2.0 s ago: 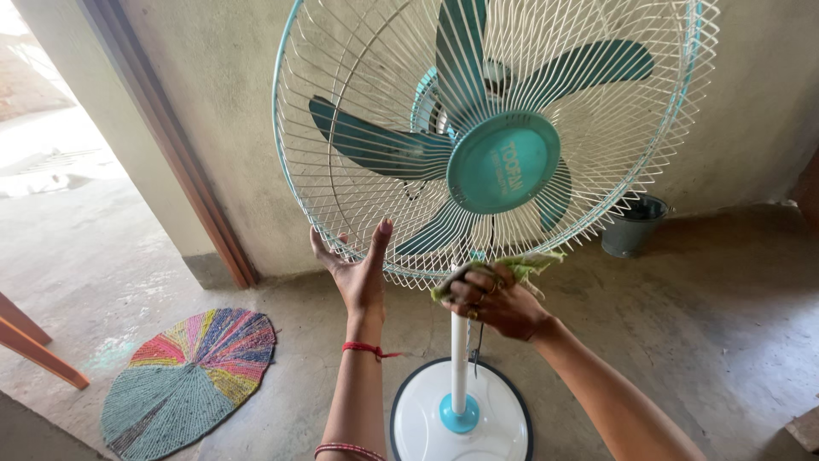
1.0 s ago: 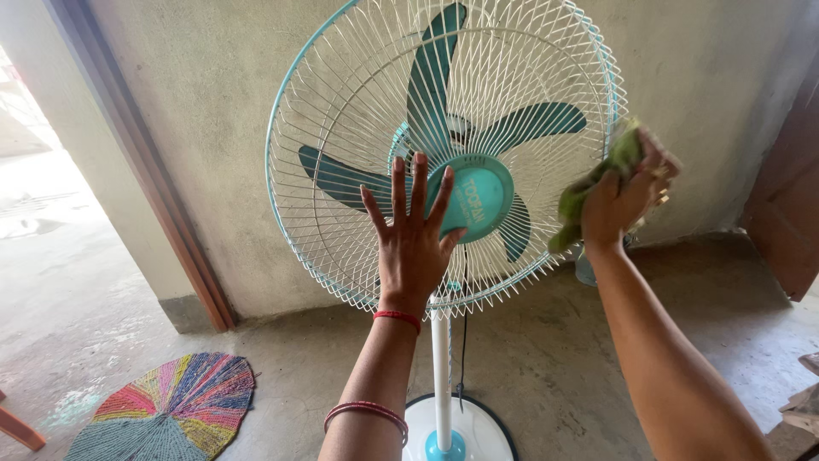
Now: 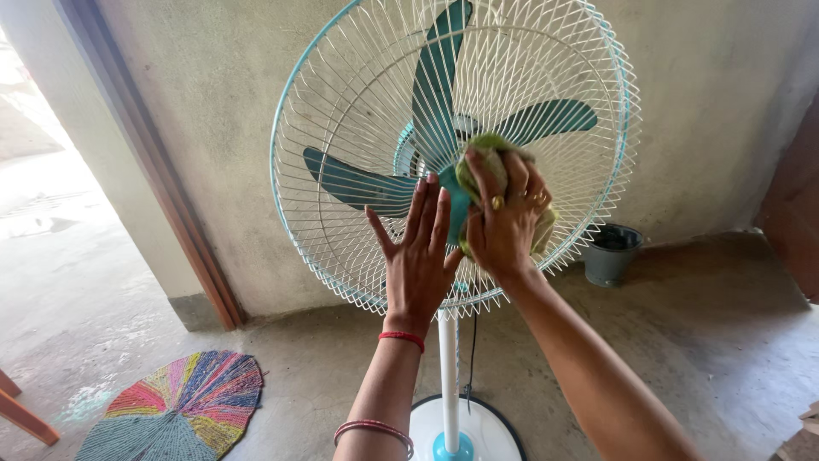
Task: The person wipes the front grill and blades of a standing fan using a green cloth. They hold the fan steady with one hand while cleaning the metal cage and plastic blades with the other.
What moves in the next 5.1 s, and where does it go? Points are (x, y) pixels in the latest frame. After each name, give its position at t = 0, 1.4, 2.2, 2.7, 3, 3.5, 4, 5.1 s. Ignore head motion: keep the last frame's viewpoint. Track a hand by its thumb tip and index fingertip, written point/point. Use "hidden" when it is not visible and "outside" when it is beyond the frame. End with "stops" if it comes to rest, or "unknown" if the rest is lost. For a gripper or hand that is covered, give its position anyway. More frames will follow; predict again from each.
green cloth: (499, 186) (573, 97) outside outside outside outside outside (592, 8)
left hand: (476, 242)/(447, 187) outside outside outside outside outside outside outside
right hand: (480, 194)/(474, 154) (546, 110)/(504, 61) outside outside outside outside outside outside

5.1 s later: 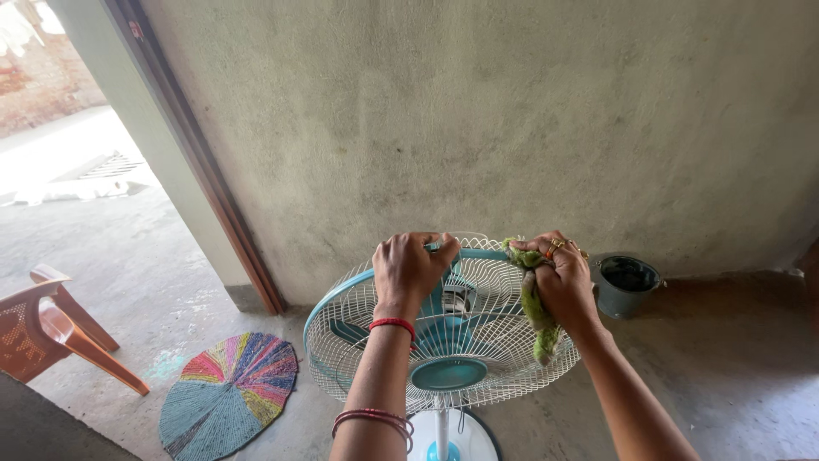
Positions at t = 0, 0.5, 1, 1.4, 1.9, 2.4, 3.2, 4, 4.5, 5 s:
green cloth: (537, 288) (584, 302) (586, 317) (597, 344) (585, 362) (570, 399) hidden outside (424, 345) (309, 301)
left hand: (450, 238)/(439, 244) (532, 256)/(500, 218) (538, 262)/(510, 252) (544, 258)/(514, 252) (538, 295)/(559, 263) (543, 284)/(542, 269) (544, 272)/(533, 268) (535, 302)/(551, 279) (411, 312)/(428, 290) (290, 279)/(297, 271)
right hand: (547, 267)/(520, 251) (594, 287)/(573, 253) (597, 301)/(573, 268) (604, 329)/(588, 295) (589, 340)/(586, 310) (571, 366)/(572, 347) (522, 403)/(520, 386) (494, 435)/(478, 410) (438, 331)/(447, 306) (404, 287)/(390, 254)

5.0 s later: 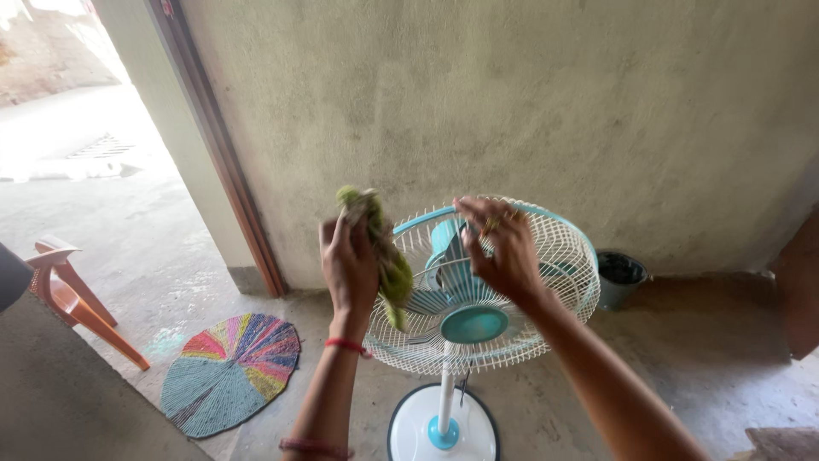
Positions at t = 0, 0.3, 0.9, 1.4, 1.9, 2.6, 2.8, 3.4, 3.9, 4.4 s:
green cloth: (379, 251) (387, 227) (379, 226) (396, 209) (381, 238) (357, 277) (349, 294) (359, 348) (382, 393) (390, 391)
left hand: (366, 230)/(368, 225) (431, 228)/(430, 201) (414, 234)/(414, 219) (441, 216)/(442, 200) (400, 246)/(404, 225) (354, 272)/(359, 252) (344, 287)/(349, 266) (344, 334)/(342, 315) (370, 376)/(383, 372) (377, 373)/(373, 365)
right hand: (470, 236)/(458, 208) (455, 209)/(450, 201) (450, 215)/(446, 201) (458, 209)/(457, 208) (447, 218)/(441, 206) (394, 238)/(395, 230) (392, 239)/(391, 231) (391, 248)/(386, 232) (397, 251)/(393, 235) (399, 252)/(399, 234)

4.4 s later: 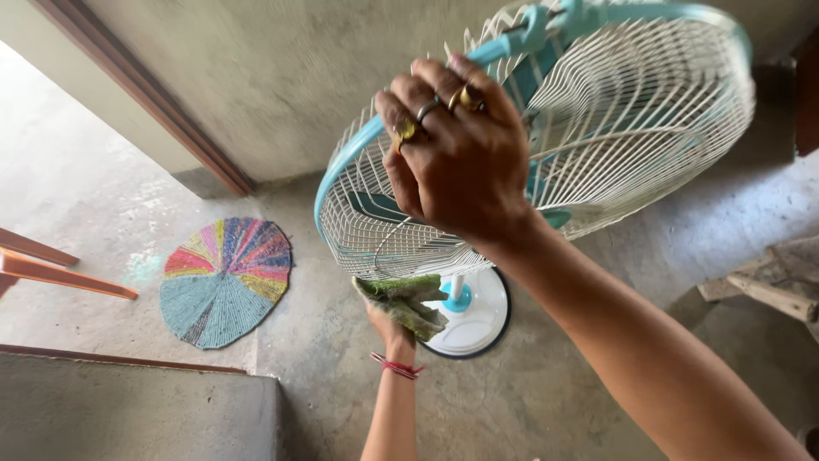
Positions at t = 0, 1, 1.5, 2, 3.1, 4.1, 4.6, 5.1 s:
green cloth: (404, 302) (620, 204) (710, 123) (715, 193) outside outside outside outside
left hand: (384, 285)/(376, 275) (567, 182)/(539, 130) (617, 158)/(566, 37) (620, 173)/(574, 69) outside outside outside outside
right hand: (399, 140)/(390, 99) (627, 250)/(614, 117) (657, 181)/(683, 78) (699, 235)/(677, 178) outside outside outside outside

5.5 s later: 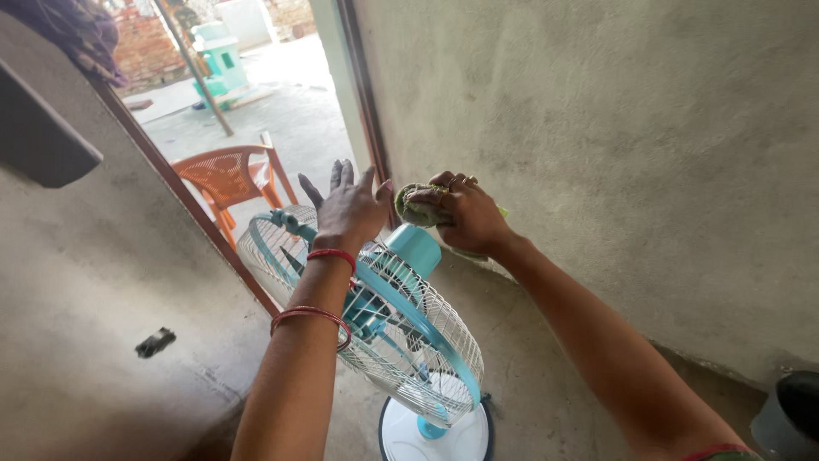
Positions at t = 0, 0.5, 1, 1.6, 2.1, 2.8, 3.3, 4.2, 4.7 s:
green cloth: (430, 209) (441, 207) (410, 205) (416, 219) (394, 221) (376, 212) (361, 197) (305, 177) (311, 197)
left hand: (389, 180)/(370, 161) (379, 194)/(353, 180) (370, 195)/(344, 183) (361, 214)/(329, 207) (355, 211)/(323, 203) (360, 213)/(327, 203) (354, 204)/(317, 206) (352, 213)/(317, 225) (335, 206)/(316, 227)
right hand: (445, 224)/(415, 197) (451, 218)/(426, 201) (420, 213)/(388, 203) (429, 221)/(400, 224) (404, 221)/(376, 220) (388, 217)/(360, 214) (365, 196)/(342, 188) (315, 182)/(287, 158) (312, 205)/(297, 197)

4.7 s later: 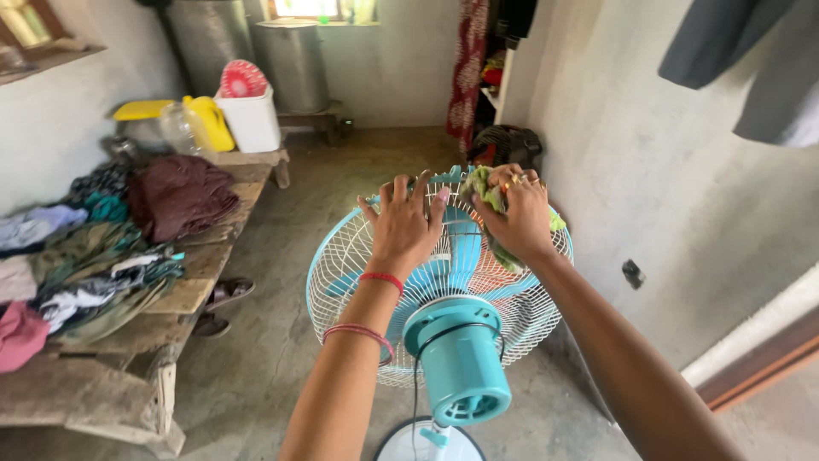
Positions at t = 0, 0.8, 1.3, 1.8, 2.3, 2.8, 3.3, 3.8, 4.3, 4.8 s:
green cloth: (504, 213) (504, 209) (509, 232) (534, 214) (525, 223) (529, 240) (549, 224) (533, 234) (528, 247) (567, 229)
left hand: (443, 196)/(427, 176) (437, 184)/(422, 177) (440, 181)/(427, 176) (479, 178)/(457, 157) (478, 175)/(460, 166) (475, 176)/(460, 166) (481, 181)/(462, 164) (478, 180)/(460, 163) (491, 185)/(458, 161) (516, 226)/(462, 150)
right hand: (477, 198)/(491, 186) (485, 198)/(477, 183) (500, 240)/(487, 222) (528, 194)/(522, 161) (521, 215)/(509, 196) (514, 237)/(508, 226) (538, 205)/(534, 182) (520, 221)/(520, 203) (516, 241)/(516, 224) (566, 204)/(574, 173)

